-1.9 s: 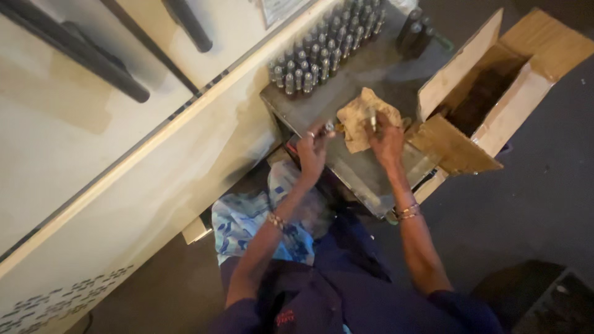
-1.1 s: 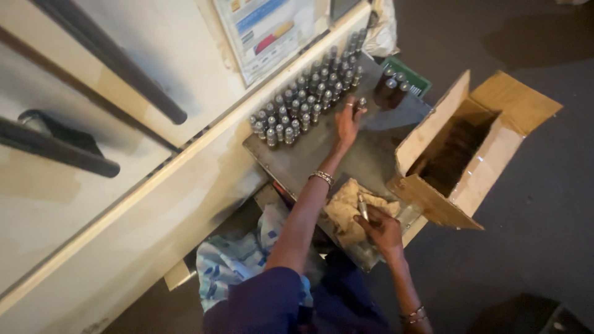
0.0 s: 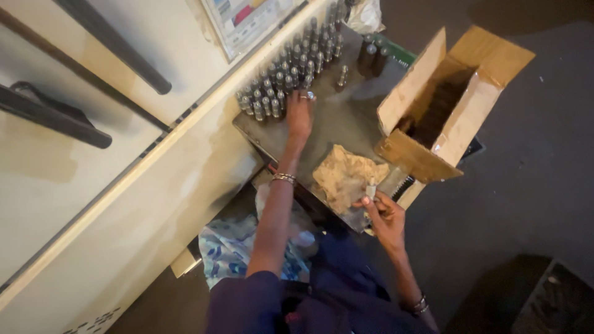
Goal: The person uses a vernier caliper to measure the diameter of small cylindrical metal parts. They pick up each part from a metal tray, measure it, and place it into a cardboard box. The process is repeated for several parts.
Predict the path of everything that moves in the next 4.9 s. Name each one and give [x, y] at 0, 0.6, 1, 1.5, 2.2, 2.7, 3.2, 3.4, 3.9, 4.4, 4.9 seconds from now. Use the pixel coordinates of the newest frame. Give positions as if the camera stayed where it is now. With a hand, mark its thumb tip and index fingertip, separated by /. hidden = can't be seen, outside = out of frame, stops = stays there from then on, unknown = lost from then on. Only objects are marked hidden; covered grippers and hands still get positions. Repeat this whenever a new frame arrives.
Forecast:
silver micrometer gauge: [370, 195] [385, 199] [360, 204] [354, 203] [350, 209] stops
small cylindrical metal part: [307, 96] [342, 207] [346, 230] [342, 229] [342, 233] stops
left hand: [313, 98]/[308, 94] [346, 214]/[356, 198] [347, 234]/[349, 217] [345, 233]/[341, 218] [345, 236]/[341, 225] stops
right hand: [367, 199]/[364, 191] [400, 186]/[382, 171] [371, 190]/[351, 177] [365, 189]/[345, 178] [357, 193]/[342, 178] [349, 197]/[339, 179] [356, 195]/[341, 181] [354, 196]/[343, 185] [351, 199]/[347, 187] [350, 195]/[347, 191] [353, 196]/[341, 191]

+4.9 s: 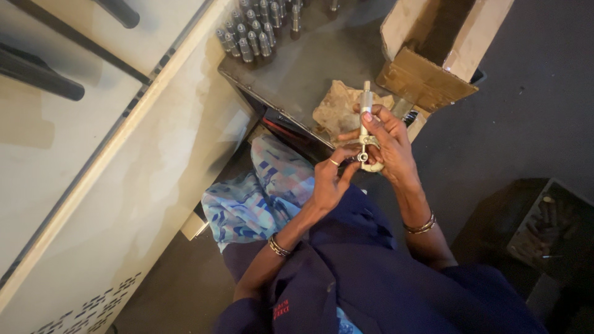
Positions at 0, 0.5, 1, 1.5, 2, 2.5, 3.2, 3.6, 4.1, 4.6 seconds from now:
silver micrometer gauge: [365, 129] [366, 128] [367, 127] [366, 126] [372, 109] [359, 111] [363, 110] [358, 112] [360, 111] [355, 124]
small cylindrical metal part: [359, 158] [359, 157] [358, 156] [359, 156] [347, 136] [353, 23] [347, 22] stops
small cylindrical metal part: [296, 19] [296, 19] [296, 19] [296, 19] [296, 19] [296, 19] [308, 18] [325, 84] [349, 143] [351, 153]
left hand: [360, 162]/[356, 152] [359, 161]/[357, 150] [358, 161]/[357, 150] [358, 160]/[358, 148] [349, 141]/[347, 129] [355, 22]/[352, 15] [313, 25]/[299, 19] [335, 93]/[327, 82] [354, 149]/[350, 134] [351, 160]/[348, 142]
right hand: [368, 113]/[354, 112] [372, 112]/[358, 104] [367, 111]/[359, 107] [370, 110]/[356, 108] [381, 93]/[362, 93] [363, 99]/[354, 100] [364, 99]/[356, 97] [362, 97]/[353, 96] [370, 93]/[347, 90] [361, 105]/[341, 105]

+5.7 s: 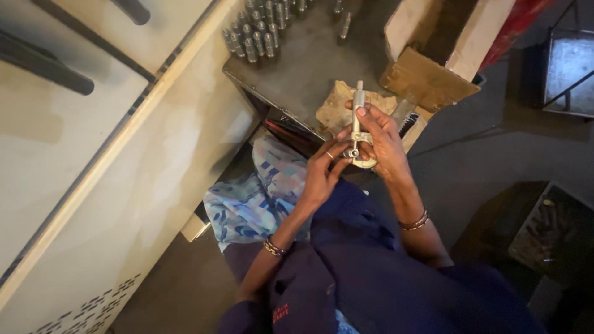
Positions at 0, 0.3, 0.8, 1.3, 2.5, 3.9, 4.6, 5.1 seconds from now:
silver micrometer gauge: [357, 126] [358, 125] [358, 126] [355, 130] [355, 130] [357, 126] [365, 115] [363, 116]
small cylindrical metal part: [351, 153] [351, 152] [350, 152] [349, 156] [349, 157] [351, 151] [330, 64] [338, 31]
left hand: [349, 159]/[349, 144] [349, 158]/[349, 143] [350, 158]/[350, 142] [347, 159]/[347, 143] [348, 160]/[347, 143] [350, 155]/[349, 140] [333, 69]/[327, 60] [328, 47]/[310, 33]
right hand: [362, 109]/[346, 105] [365, 109]/[348, 104] [384, 104]/[348, 102] [405, 105]/[345, 103] [394, 107]/[346, 105] [363, 107]/[348, 108] [370, 98]/[360, 97] [368, 101]/[359, 100]

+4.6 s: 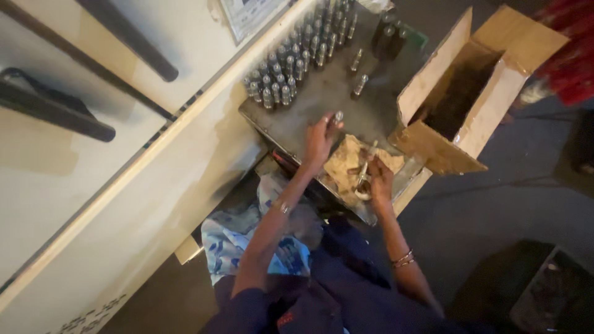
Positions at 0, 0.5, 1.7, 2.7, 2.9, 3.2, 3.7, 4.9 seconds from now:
silver micrometer gauge: [365, 171] [364, 170] [363, 173] [316, 183] [265, 203] [193, 240] [157, 278] [156, 283]
small cylindrical metal part: [335, 122] [346, 93] [346, 93] [346, 93] [346, 93] hidden hidden hidden
small cylindrical metal part: hidden hidden [312, 121] [305, 213] [268, 231] [214, 262] [190, 291] [185, 294]
left hand: [338, 124]/[334, 114] [336, 103]/[321, 88] [314, 121]/[312, 113] [313, 216]/[310, 202] [278, 232]/[269, 220] [225, 261]/[209, 256] [199, 288]/[180, 284] [195, 296]/[175, 288]
right hand: [371, 156]/[362, 153] [369, 157]/[361, 154] [368, 159]/[361, 155] [320, 169]/[302, 163] [262, 189]/[248, 187] [181, 229]/[171, 233] [139, 273]/[138, 279] [134, 285]/[134, 278]

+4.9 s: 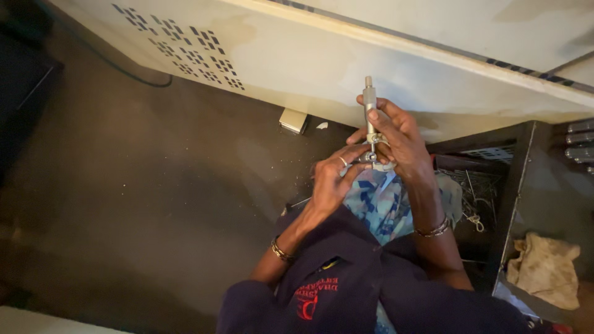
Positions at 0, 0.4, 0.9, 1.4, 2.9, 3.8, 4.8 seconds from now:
silver micrometer gauge: [371, 126] [370, 126] [370, 127] [370, 130] [372, 131] [378, 129] [383, 131]
right hand: [372, 109]/[358, 100] [366, 116]/[359, 104] [368, 115]/[358, 107] [372, 116]/[356, 109] [378, 116]/[359, 111] [390, 113]/[369, 105] [389, 113]/[376, 112]

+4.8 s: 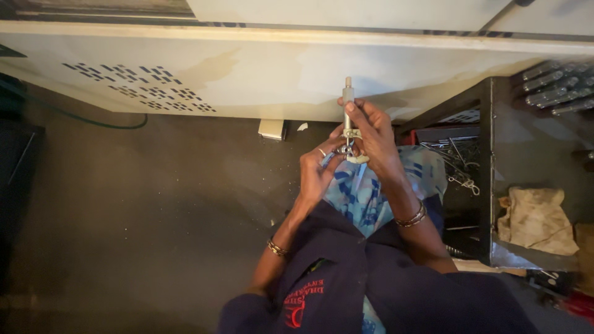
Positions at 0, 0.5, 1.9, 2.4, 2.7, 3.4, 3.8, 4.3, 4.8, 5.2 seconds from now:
silver micrometer gauge: [348, 122] [351, 123] [357, 124] [356, 124] [355, 124] [362, 127] [445, 133] [543, 196] [543, 189] [551, 188]
small cylindrical metal part: [342, 150] [345, 150] [351, 151] [349, 151] [349, 151] [356, 153] [390, 146] [534, 145] [549, 148] [540, 146]
left hand: [343, 156]/[345, 138] [346, 155]/[348, 139] [350, 157]/[351, 139] [349, 158]/[351, 139] [348, 158]/[351, 140] [353, 160]/[355, 141] [384, 154]/[391, 141] [514, 157]/[534, 141] [537, 167]/[549, 146] [529, 112]/[529, 95]
right hand: [349, 105]/[338, 106] [353, 105]/[342, 104] [363, 106]/[348, 103] [362, 107]/[347, 104] [361, 107]/[347, 105] [362, 113]/[352, 110] [465, 125]/[448, 112] [571, 196]/[569, 186] [571, 183]/[560, 176] [571, 185]/[562, 172]

